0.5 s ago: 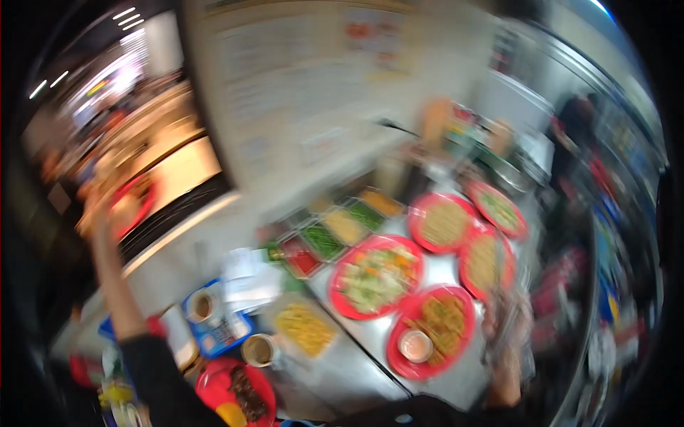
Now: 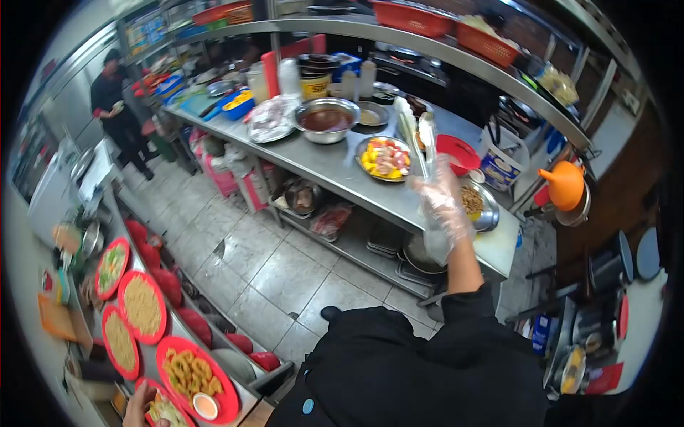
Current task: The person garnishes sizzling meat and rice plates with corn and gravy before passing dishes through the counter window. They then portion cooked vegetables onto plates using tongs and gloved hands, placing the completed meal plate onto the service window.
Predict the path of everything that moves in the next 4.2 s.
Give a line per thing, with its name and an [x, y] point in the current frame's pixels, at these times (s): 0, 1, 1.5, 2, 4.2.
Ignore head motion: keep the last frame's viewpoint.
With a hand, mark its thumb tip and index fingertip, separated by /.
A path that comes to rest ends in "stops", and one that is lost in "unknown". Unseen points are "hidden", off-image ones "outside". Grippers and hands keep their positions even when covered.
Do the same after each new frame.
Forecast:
red oval plate of saucy mixed vegetables: [111, 268] [111, 268] [111, 268] [112, 266] outside
left hand: [164, 422]/[146, 387] [203, 286]/[193, 275] [129, 307]/[124, 307] [114, 313]/[113, 316] unknown
right hand: [413, 181]/[426, 166] [332, 125]/[330, 122] [127, 243]/[129, 246] [122, 242]/[121, 241] [109, 417]/[108, 417]

